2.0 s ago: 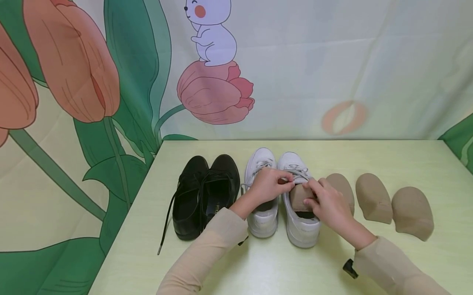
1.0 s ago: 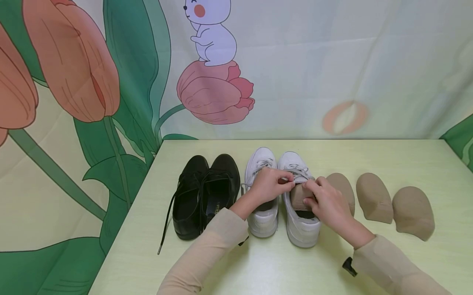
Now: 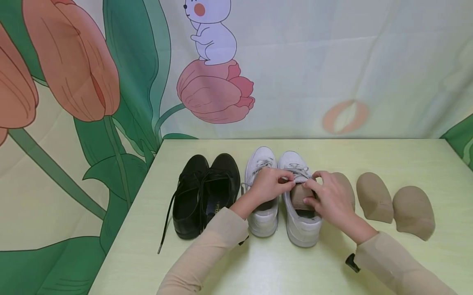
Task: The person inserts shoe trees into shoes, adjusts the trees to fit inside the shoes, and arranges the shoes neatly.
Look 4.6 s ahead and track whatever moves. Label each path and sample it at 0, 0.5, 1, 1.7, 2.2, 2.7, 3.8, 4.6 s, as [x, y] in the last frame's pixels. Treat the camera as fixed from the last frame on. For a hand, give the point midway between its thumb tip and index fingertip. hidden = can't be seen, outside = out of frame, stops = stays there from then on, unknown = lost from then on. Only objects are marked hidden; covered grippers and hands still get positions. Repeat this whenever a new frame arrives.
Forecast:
right hand: [292, 189] [293, 190] [291, 188] [287, 177] [287, 178] [287, 179] [292, 176] [293, 177]

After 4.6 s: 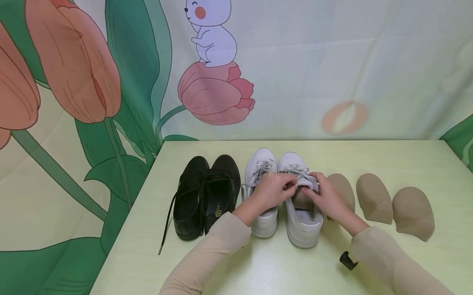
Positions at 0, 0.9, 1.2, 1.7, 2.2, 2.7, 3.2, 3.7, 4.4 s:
left hand: [285, 181] [287, 180] [287, 182] [286, 184] [277, 182] [266, 180] [262, 179] [260, 177] [259, 175]
right hand: [293, 178] [296, 178] [297, 181] [313, 184] [327, 187] [343, 187] [358, 188] [371, 190] [379, 199]

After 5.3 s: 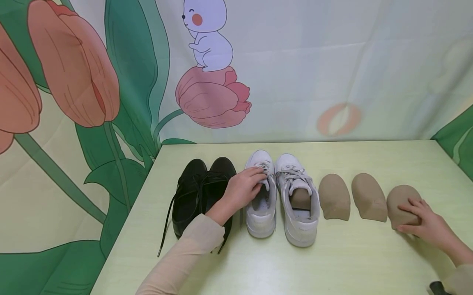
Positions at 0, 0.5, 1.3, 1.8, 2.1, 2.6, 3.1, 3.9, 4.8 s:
tan shoe tree: [406, 208] [405, 208] [408, 199] [406, 194] [402, 192] [393, 190] [383, 187] [368, 185] [341, 188]
right hand: [374, 208] [374, 209] [379, 202] [376, 199] [374, 198] [369, 197] [361, 196] [349, 195] [328, 199]

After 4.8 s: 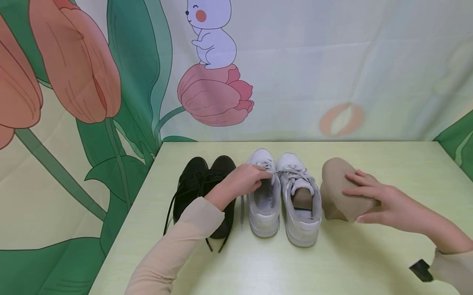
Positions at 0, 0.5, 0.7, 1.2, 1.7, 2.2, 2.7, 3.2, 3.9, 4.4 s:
tan shoe tree: [347, 188] [332, 193] [327, 194] [314, 197] [299, 200] [288, 203] [281, 205] [276, 204] [269, 202] [267, 202]
right hand: [331, 199] [319, 203] [315, 204] [304, 208] [292, 209] [282, 210] [275, 211] [270, 207] [260, 204] [256, 200]

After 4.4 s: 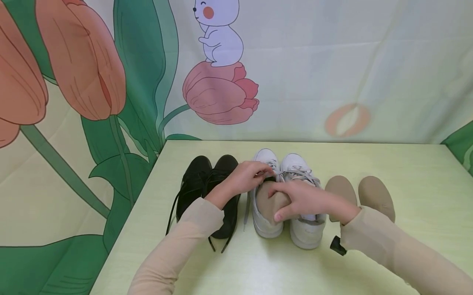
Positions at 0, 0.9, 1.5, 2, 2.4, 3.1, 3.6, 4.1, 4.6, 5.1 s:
tan shoe tree: [273, 202] [273, 202] [271, 200] [270, 198] [270, 197] [268, 197] [268, 196] [267, 196] stops
right hand: [261, 201] [261, 200] [258, 195] [258, 190] [258, 190] [254, 188] [255, 186] stops

